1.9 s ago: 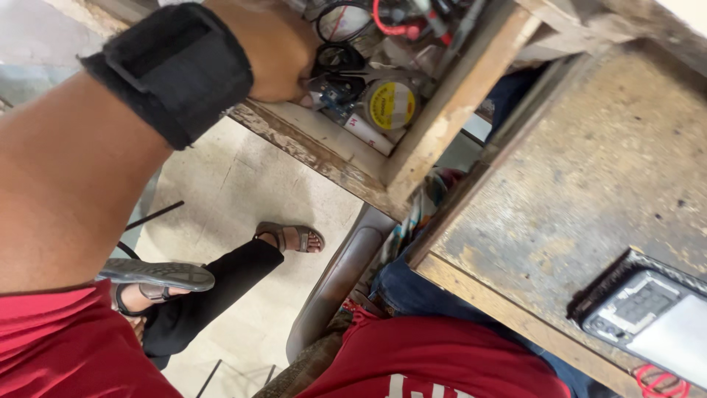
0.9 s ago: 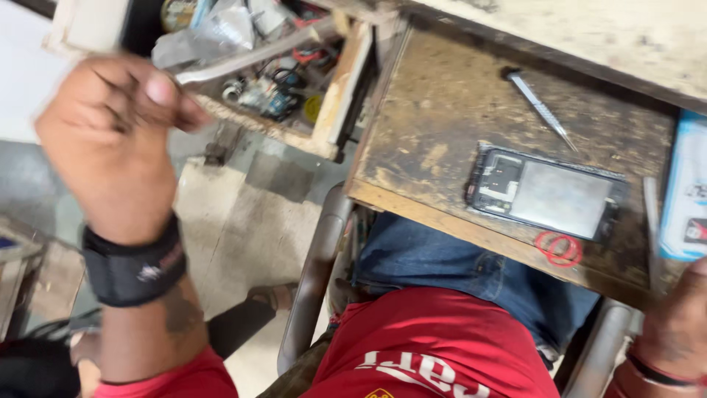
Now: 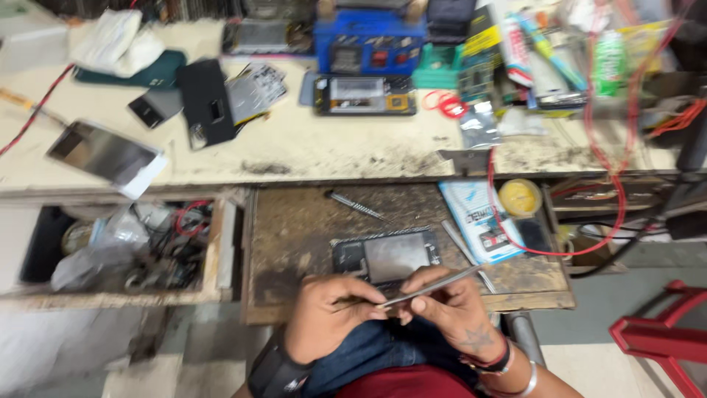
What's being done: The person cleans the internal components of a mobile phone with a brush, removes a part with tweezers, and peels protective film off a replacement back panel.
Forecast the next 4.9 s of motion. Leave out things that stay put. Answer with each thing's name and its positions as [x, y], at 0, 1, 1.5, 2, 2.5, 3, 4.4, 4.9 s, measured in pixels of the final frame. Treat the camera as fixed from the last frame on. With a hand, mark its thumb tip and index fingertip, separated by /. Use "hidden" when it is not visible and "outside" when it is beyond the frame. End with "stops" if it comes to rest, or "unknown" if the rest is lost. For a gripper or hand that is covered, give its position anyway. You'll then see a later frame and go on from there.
small metal-handled brush: [431, 287] [435, 257] [426, 262] [408, 265] [392, 269] [374, 270] [410, 245] [398, 260]
left hand: [378, 306]/[377, 296] [353, 293]/[357, 265] [382, 288]/[391, 278] [385, 294]/[390, 282] [389, 299]/[392, 289] [389, 301]/[388, 289] [389, 299]/[388, 274] [387, 294]/[384, 271]
right hand: [416, 301]/[411, 289] [413, 245]/[408, 241] [409, 248]/[403, 243] [396, 251]/[392, 242] [376, 263]/[371, 250] [362, 261]/[359, 251] [389, 238]/[387, 235] [378, 246]/[375, 244]

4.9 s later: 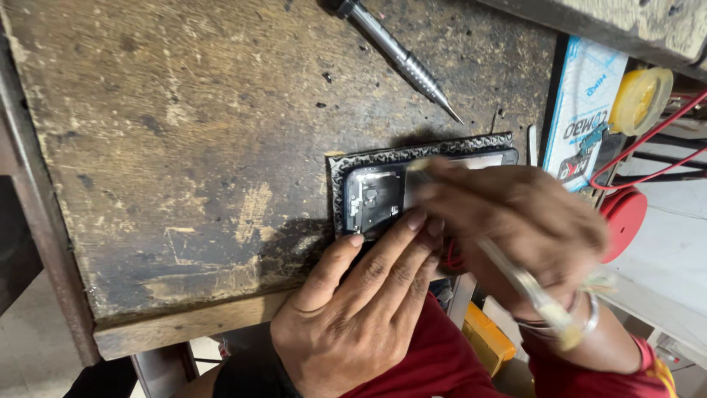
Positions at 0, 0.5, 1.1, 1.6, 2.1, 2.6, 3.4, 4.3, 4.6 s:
small metal-handled brush: [495, 254] [485, 254] [605, 224] [639, 196] [636, 186] [624, 221] [566, 263] [512, 265] [476, 295]
left hand: [430, 283]/[427, 231] [428, 282]/[422, 238] [426, 268]/[431, 238] [416, 271]/[423, 249] [424, 267]/[430, 240] [431, 266]/[434, 235] [340, 291]/[341, 175] [346, 285]/[352, 171] [340, 282]/[347, 170]
right hand: [434, 183]/[435, 183] [434, 190]/[436, 190] [529, 187]/[545, 186] [537, 174]/[556, 163] [538, 177]/[551, 167] [528, 199]/[545, 191] [494, 253]/[492, 242] [446, 256]/[430, 251] [378, 289]/[366, 277]

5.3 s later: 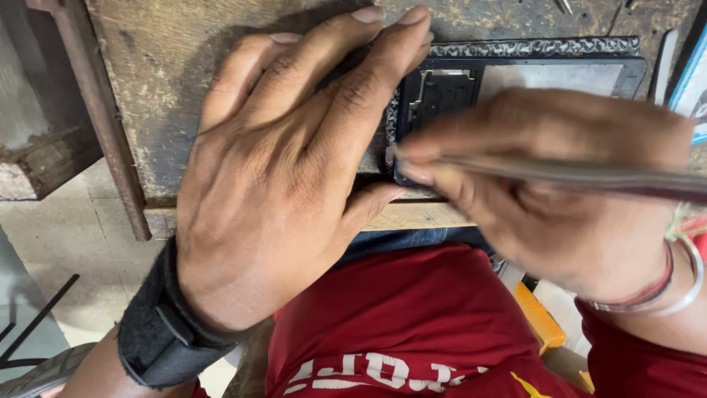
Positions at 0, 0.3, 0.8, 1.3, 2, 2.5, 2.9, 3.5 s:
small metal-handled brush: [563, 174] [560, 215] [563, 152] [578, 82] [636, 170] outside outside outside
left hand: [395, 191]/[414, 16] [395, 189]/[409, 12] [395, 190]/[410, 9] [390, 189]/[404, 6] [394, 190]/[413, 20] [394, 191]/[414, 21] [393, 199]/[414, 35] [399, 190]/[419, 46]
right hand: [426, 169]/[430, 143] [422, 184]/[427, 165] [434, 137]/[432, 112] [443, 91]/[442, 74] [548, 120]/[541, 117] [593, 117]/[594, 113] [615, 110]/[614, 105] [671, 98]/[682, 79]

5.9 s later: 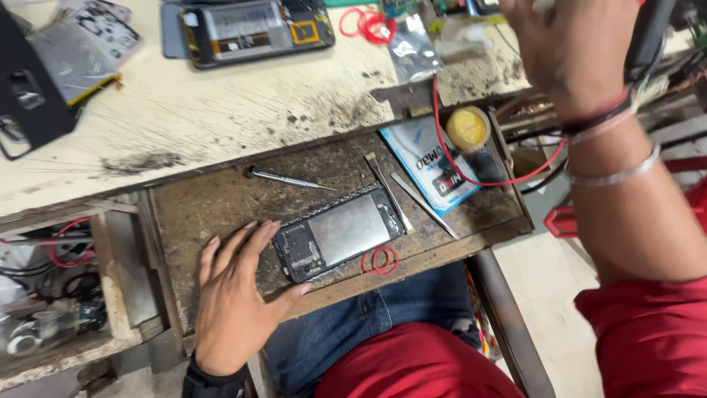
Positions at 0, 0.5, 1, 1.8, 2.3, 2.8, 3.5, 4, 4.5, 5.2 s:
blue and green toothbrush: hidden hidden hidden [398, 235] [409, 221] [435, 207] [423, 199] [417, 217] [421, 214] [430, 237]
right hand: [523, 38]/[532, 37] outside [499, 216]/[481, 185] [426, 258]/[403, 233] [433, 249]/[410, 224] [455, 241]/[435, 216] [446, 229]/[424, 202] [453, 244]/[428, 219] [453, 234]/[429, 211] [457, 258]/[439, 234]

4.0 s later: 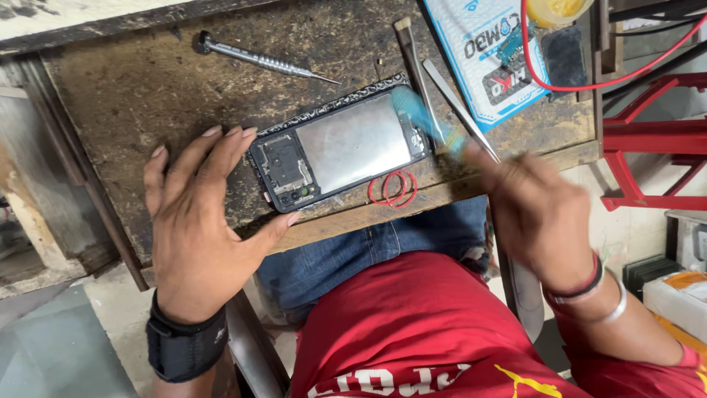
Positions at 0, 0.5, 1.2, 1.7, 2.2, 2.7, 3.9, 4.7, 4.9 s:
blue and green toothbrush: [458, 144] [468, 142] [470, 172] [447, 220] [439, 199] [400, 207] [394, 177] [490, 71] [466, 66]
left hand: [290, 220]/[241, 134] [290, 222]/[241, 137] [291, 220]/[245, 136] [288, 220]/[237, 135] [289, 221]/[234, 135] [285, 223]/[231, 138] stops
right hand: [501, 186]/[476, 151] [507, 175]/[483, 140] [499, 203]/[484, 172] [496, 239]/[476, 210] [476, 228]/[455, 200] [435, 234]/[406, 210] [421, 203]/[389, 185] [520, 137]/[498, 100] [477, 130]/[472, 105]

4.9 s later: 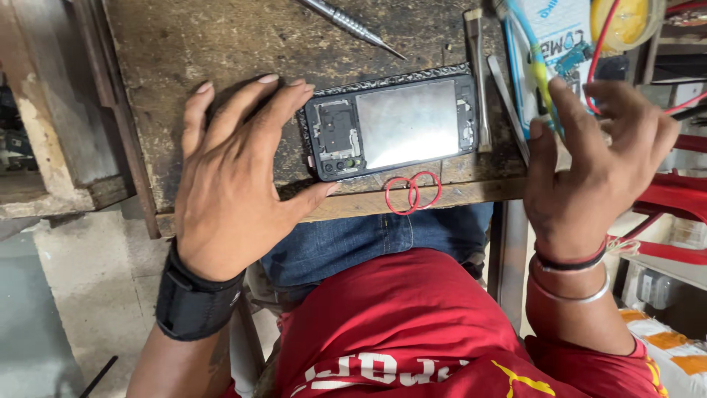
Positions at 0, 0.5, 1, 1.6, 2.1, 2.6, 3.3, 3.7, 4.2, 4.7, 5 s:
metal tweezers: [509, 111] [509, 111] [515, 107] [603, 120] [475, 196] [441, 195] [435, 201] [446, 188] [450, 179] stops
right hand: [540, 129]/[548, 102] [490, 146]/[507, 133] [524, 139]/[536, 124] [573, 144]/[584, 140] [431, 188]/[458, 179] [383, 177]/[404, 173] [381, 175]/[394, 179] [388, 174]/[408, 167] [391, 172]/[413, 165] [386, 169]/[413, 161] [384, 170]/[414, 161]

